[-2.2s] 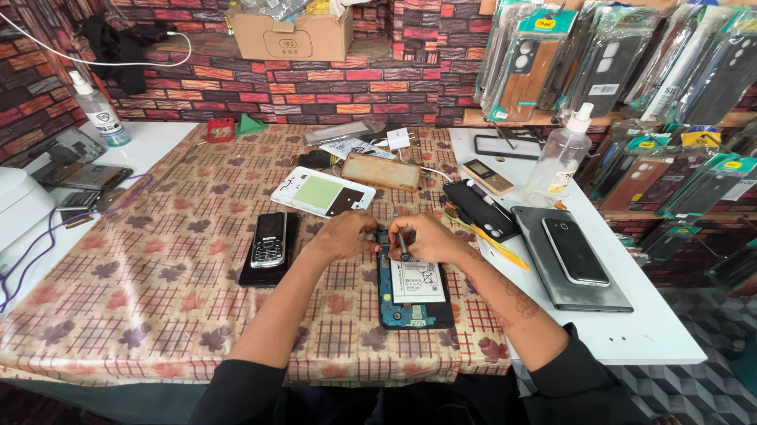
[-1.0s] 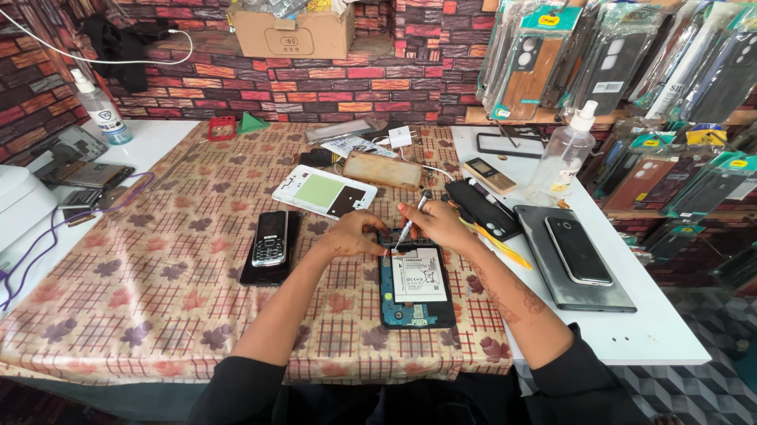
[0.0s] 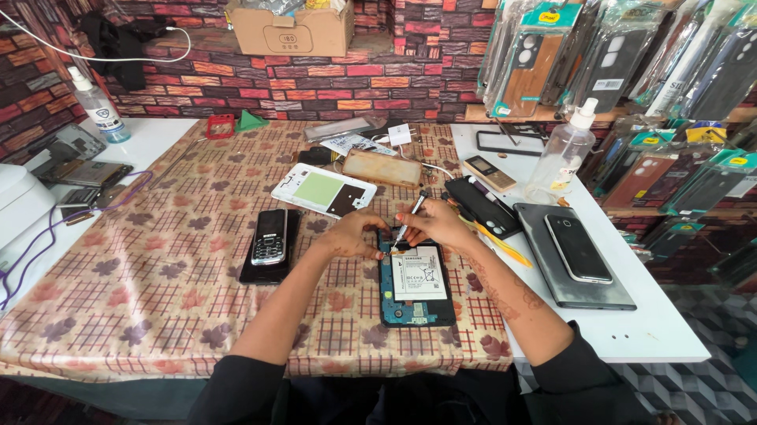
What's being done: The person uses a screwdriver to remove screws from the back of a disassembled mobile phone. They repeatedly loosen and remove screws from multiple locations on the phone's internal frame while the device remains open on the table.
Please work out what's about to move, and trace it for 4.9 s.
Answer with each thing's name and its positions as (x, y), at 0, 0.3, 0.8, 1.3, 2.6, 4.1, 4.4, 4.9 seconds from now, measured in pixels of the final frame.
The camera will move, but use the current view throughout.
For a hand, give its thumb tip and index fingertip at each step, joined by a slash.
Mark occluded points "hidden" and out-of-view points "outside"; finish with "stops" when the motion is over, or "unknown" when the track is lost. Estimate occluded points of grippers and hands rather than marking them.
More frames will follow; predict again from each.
silver precision screwdriver: (409, 218) (409, 218) (408, 216) (451, 175) (410, 244) (410, 249) (411, 252) (414, 257)
open phone with exposed white battery and blue circuit board: (415, 277) (415, 277) (415, 277) (417, 275) (412, 251) stops
left hand: (380, 262)/(387, 232) (379, 262)/(387, 231) (380, 262)/(385, 231) (387, 306)/(406, 217) (394, 289)/(392, 222) unknown
right hand: (401, 217)/(405, 221) (402, 217)/(405, 218) (399, 212)/(404, 214) (447, 171)/(445, 174) (412, 248)/(407, 215) (415, 253)/(415, 239) (417, 250)/(415, 240) (424, 263)/(423, 249)

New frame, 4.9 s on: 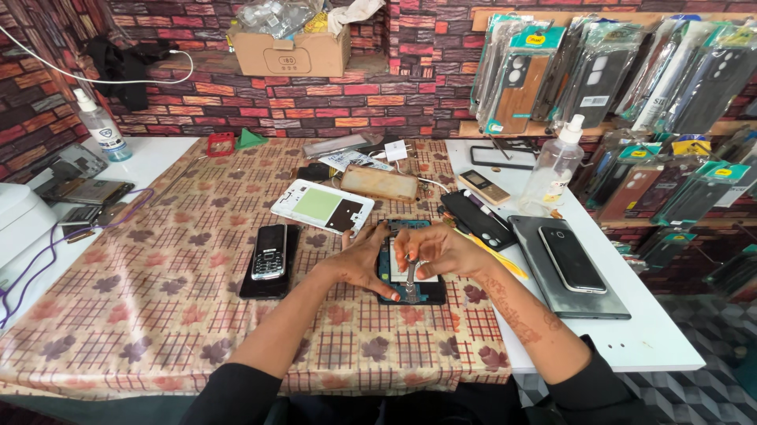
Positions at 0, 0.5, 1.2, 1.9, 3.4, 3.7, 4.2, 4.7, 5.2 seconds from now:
silver precision screwdriver: (412, 270) (410, 269) (407, 275) (406, 276) (407, 279) (407, 283) (408, 280) (421, 260) (435, 238)
left hand: (392, 305)/(389, 230) (393, 295)/(388, 225) (391, 299)/(387, 229) (391, 299)/(391, 229) (407, 314)/(417, 298) (408, 314)/(416, 299) (406, 316)/(416, 300) (404, 315)/(411, 300) (400, 313)/(411, 310)
right hand: (421, 276)/(420, 262) (409, 271)/(408, 245) (413, 271)/(410, 251) (406, 271)/(401, 250) (406, 276)/(402, 255) (407, 281)/(402, 261) (408, 277)/(405, 259) (427, 256)/(428, 234) (441, 234)/(446, 208)

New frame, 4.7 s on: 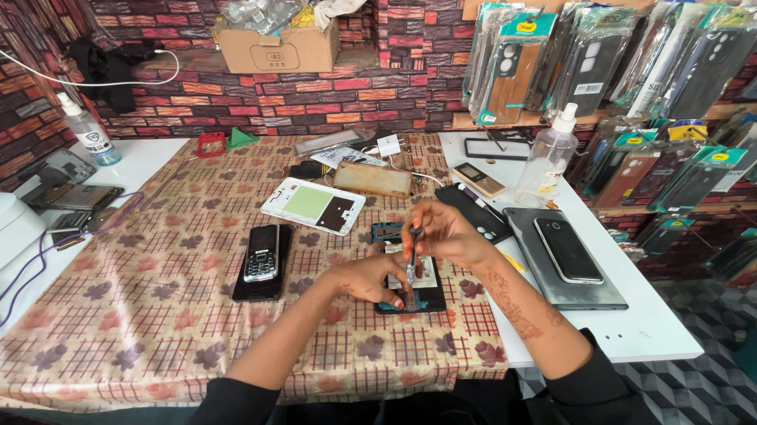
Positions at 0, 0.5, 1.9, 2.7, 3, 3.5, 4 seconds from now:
silver precision screwdriver: (413, 255) (426, 233) (411, 230) (412, 230) (412, 230) (412, 229) (406, 219)
left hand: (398, 311)/(405, 295) (393, 309)/(404, 305) (345, 256)/(352, 254) (353, 259)/(356, 258) (352, 259)/(360, 253) (364, 251)/(368, 239) (357, 243)/(357, 227)
right hand: (418, 251)/(418, 229) (431, 228)/(436, 202) (409, 223)/(413, 206) (410, 223)/(414, 207) (410, 223)/(414, 206) (411, 222)/(414, 205) (407, 233)/(408, 196)

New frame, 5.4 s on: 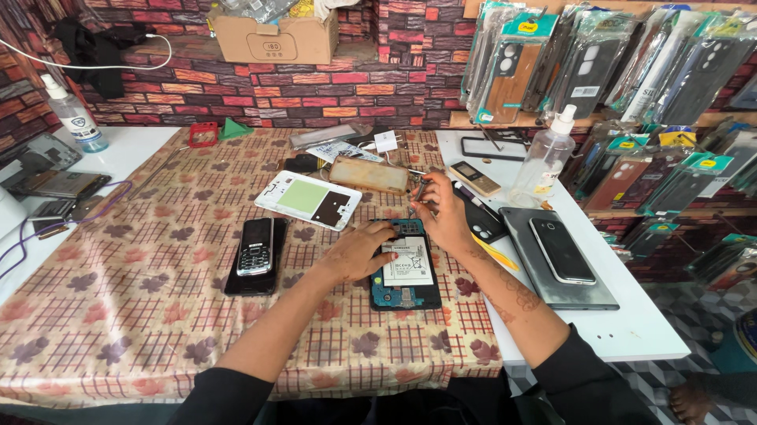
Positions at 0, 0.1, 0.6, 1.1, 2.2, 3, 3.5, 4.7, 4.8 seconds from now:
right hand: (416, 203)/(425, 176) (415, 203)/(424, 176) (414, 206)/(417, 178) (409, 205)/(411, 182) (412, 207)/(408, 174) (409, 204)/(416, 173) stops

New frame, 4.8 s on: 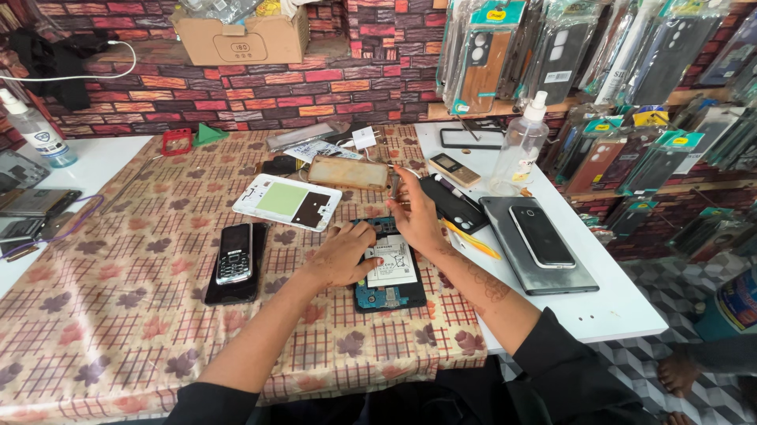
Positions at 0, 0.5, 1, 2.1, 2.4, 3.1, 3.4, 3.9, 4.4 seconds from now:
left hand: (378, 263)/(371, 243) (378, 264)/(370, 246) (378, 265)/(370, 247) (378, 265)/(370, 247) (379, 264)/(370, 246) (378, 265)/(370, 245) (369, 234)/(361, 213) (360, 237)/(351, 236) (349, 249)/(334, 235)
right hand: (392, 203)/(397, 169) (398, 199)/(410, 163) (399, 202)/(406, 166) (393, 201)/(399, 167) (391, 201)/(399, 168) (401, 200)/(408, 164) (393, 203)/(413, 164) (385, 206)/(408, 170) (397, 202)/(414, 165)

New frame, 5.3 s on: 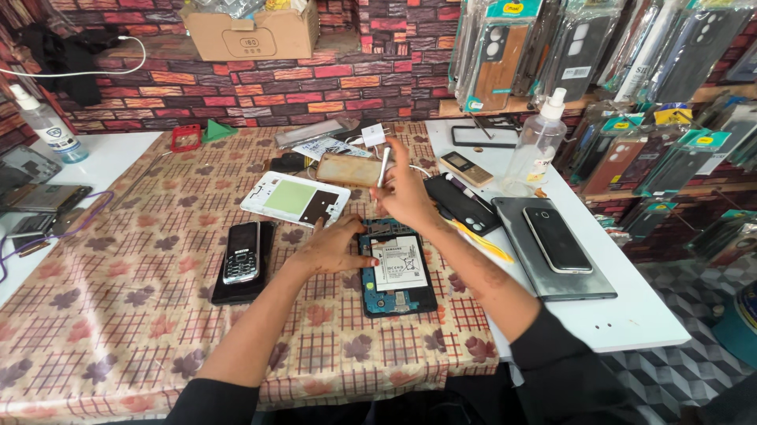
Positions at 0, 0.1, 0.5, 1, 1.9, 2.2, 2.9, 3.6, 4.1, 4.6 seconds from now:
silver precision screwdriver: (382, 172) (390, 173) (385, 184) (379, 186) (376, 189) (377, 191) (374, 190) (378, 191) (373, 194) (378, 190)
left hand: (375, 268)/(362, 228) (375, 268)/(361, 229) (376, 267)/(360, 227) (376, 266)/(359, 227) (375, 266)/(359, 227) (375, 266)/(359, 229) (376, 266)/(361, 228) (376, 247)/(363, 221) (368, 240)/(367, 221) (366, 236)/(367, 220)
right hand: (375, 192)/(387, 141) (371, 184)/(399, 144) (376, 198)/(393, 154) (369, 200)/(382, 157) (375, 193)/(378, 162) (374, 191)/(379, 159) (371, 192)/(375, 165) (376, 191)/(375, 162) (371, 194)/(373, 169) (373, 191)/(378, 160)

